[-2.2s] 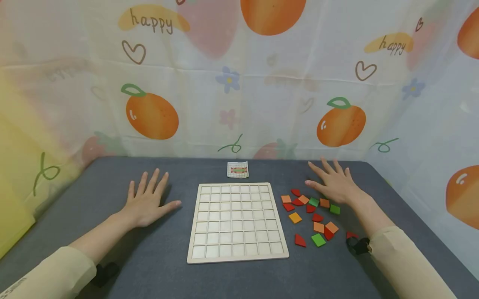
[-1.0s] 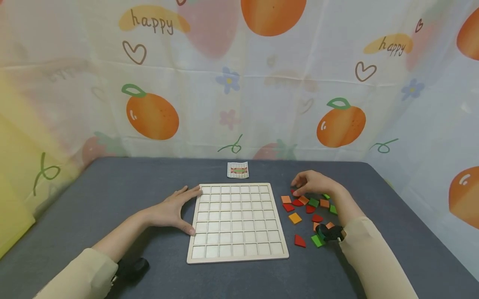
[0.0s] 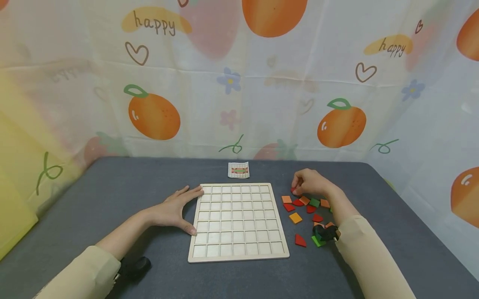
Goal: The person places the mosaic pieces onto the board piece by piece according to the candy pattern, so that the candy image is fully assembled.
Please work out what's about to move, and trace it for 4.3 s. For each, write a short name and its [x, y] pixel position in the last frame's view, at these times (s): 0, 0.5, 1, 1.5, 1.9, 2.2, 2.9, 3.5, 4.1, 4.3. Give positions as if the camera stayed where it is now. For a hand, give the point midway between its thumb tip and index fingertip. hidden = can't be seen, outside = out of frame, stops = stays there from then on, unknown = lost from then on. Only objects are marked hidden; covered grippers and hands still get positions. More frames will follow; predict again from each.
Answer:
red quarter-circle tile: [294, 189] [287, 185] [277, 188] [270, 200] [268, 204] stops
right hand: [288, 190] [279, 183] [269, 185] [264, 196] [263, 199] [264, 201] [265, 202] [264, 200] [272, 192] [276, 193]

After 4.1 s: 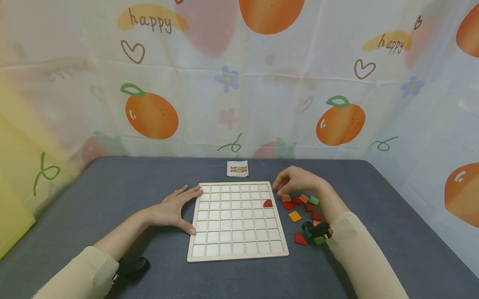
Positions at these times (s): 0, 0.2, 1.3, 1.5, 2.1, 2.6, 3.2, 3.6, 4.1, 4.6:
orange square tile: [286, 198] [286, 198] [286, 198] [286, 197] [287, 197] [285, 193] [277, 195] [273, 201] [270, 211] [269, 212]
right hand: [271, 191] [275, 191] [282, 198] [283, 198] [281, 195] [278, 191] [271, 192] [267, 198] [264, 206] [264, 208]

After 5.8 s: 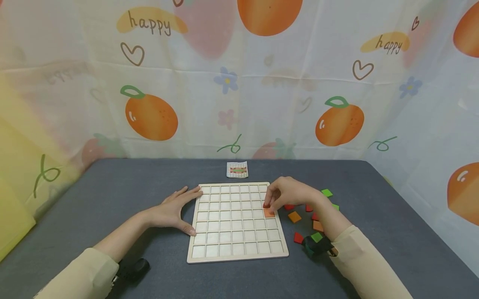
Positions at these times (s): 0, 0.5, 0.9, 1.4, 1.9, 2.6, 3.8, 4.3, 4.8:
red quarter-circle tile: [299, 238] [299, 238] [299, 238] [299, 238] [299, 239] [296, 235] [275, 218] [271, 218] [271, 220]
right hand: [263, 208] [271, 211] [280, 221] [290, 232] [294, 240] [291, 233] [270, 219] [263, 216] [265, 218]

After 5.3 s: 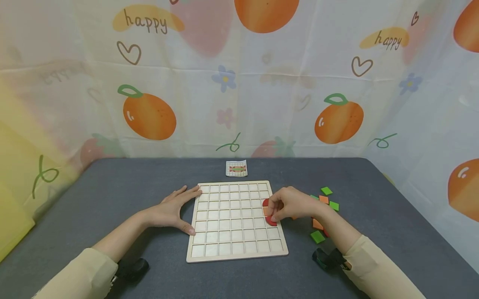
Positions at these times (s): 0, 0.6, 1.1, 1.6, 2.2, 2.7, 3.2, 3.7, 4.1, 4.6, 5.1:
right hand: [266, 219] [267, 219] [265, 220] [267, 222] [266, 220] [270, 209] [283, 192] [286, 193] [288, 198] stops

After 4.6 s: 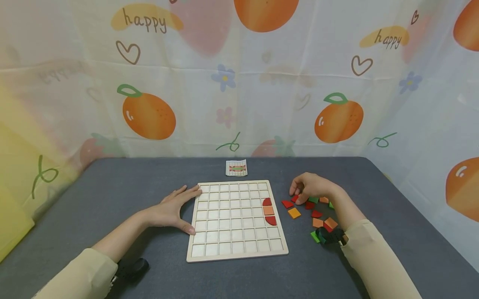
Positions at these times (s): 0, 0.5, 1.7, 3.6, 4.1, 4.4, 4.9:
red quarter-circle tile: [295, 199] [294, 198] [275, 195] [258, 220] stops
right hand: [288, 199] [289, 199] [270, 196] [253, 219] [253, 219] [253, 219] [257, 205]

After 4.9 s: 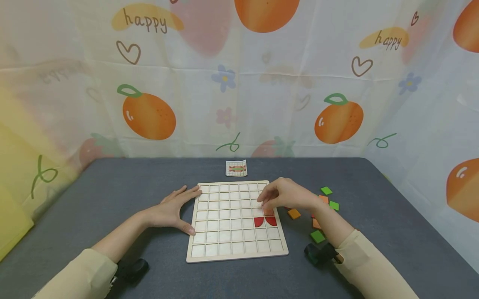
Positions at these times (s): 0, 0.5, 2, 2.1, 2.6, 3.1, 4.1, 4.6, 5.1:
red quarter-circle tile: [287, 205] [287, 205] [287, 203] [287, 203] [283, 200] [275, 199] [256, 202] stops
right hand: [257, 205] [270, 193] [280, 204] [280, 204] [277, 199] [268, 197] [248, 198] stops

